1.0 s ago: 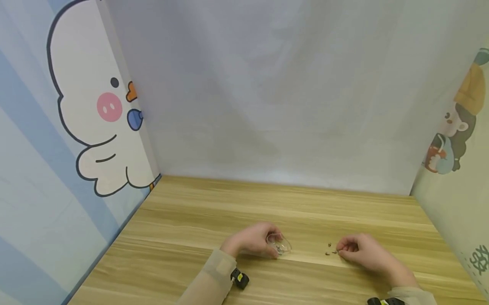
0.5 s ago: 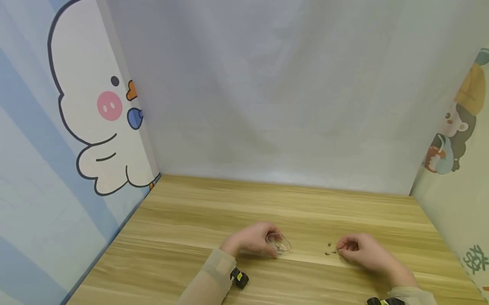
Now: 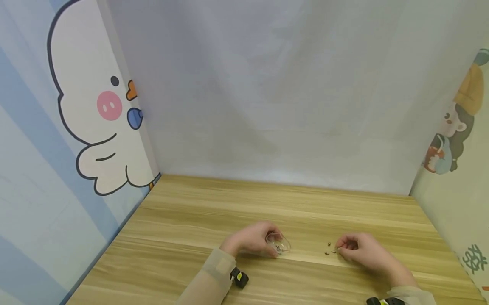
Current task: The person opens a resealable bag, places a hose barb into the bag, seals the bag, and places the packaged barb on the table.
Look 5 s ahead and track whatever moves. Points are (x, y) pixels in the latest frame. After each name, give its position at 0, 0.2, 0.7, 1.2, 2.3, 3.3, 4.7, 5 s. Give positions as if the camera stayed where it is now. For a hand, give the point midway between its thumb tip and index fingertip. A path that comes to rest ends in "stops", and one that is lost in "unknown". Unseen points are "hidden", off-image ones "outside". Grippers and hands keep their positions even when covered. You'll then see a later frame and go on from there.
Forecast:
tiny metal hose barb: (337, 249) (335, 247) (328, 245) (320, 246) (290, 243) (285, 244) (283, 243) hidden
right hand: (328, 245) (327, 244) (320, 241) (313, 242) (287, 238) (281, 239) stops

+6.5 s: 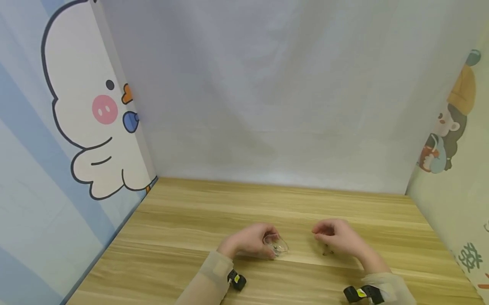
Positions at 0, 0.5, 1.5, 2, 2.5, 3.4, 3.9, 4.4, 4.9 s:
right hand: (306, 230) (316, 238) (322, 248) (321, 248) (322, 248) stops

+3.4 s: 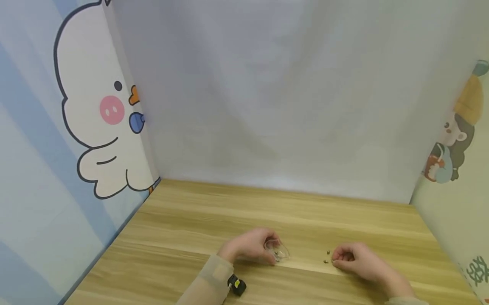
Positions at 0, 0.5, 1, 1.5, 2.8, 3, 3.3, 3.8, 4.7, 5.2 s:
tiny metal hose barb: (332, 261) (333, 260) (335, 260) (335, 261) (324, 259) (318, 257) (309, 255) (294, 251) (287, 253) (284, 252)
right hand: (324, 255) (326, 255) (327, 256) (328, 256) (316, 253) (311, 253) (302, 251) (289, 247) (282, 248) (280, 248)

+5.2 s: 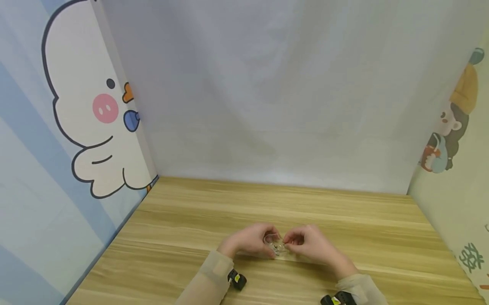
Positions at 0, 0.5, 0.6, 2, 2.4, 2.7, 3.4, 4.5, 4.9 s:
right hand: (279, 240) (280, 239) (280, 239) (289, 232) (298, 229) (302, 229) (316, 239) stops

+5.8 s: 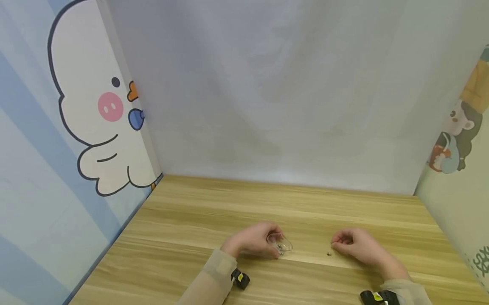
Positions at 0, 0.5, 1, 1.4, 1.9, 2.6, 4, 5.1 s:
tiny metal hose barb: (332, 244) (332, 243) (332, 243) (333, 243) (332, 243) (330, 243) (319, 242) (294, 243)
right hand: (324, 240) (324, 240) (324, 240) (324, 240) (324, 240) (323, 240) (311, 239) (288, 238)

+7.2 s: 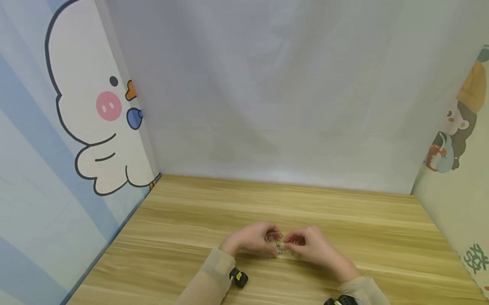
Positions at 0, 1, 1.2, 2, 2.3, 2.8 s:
right hand: (280, 240) (291, 234) (300, 234) (318, 248) stops

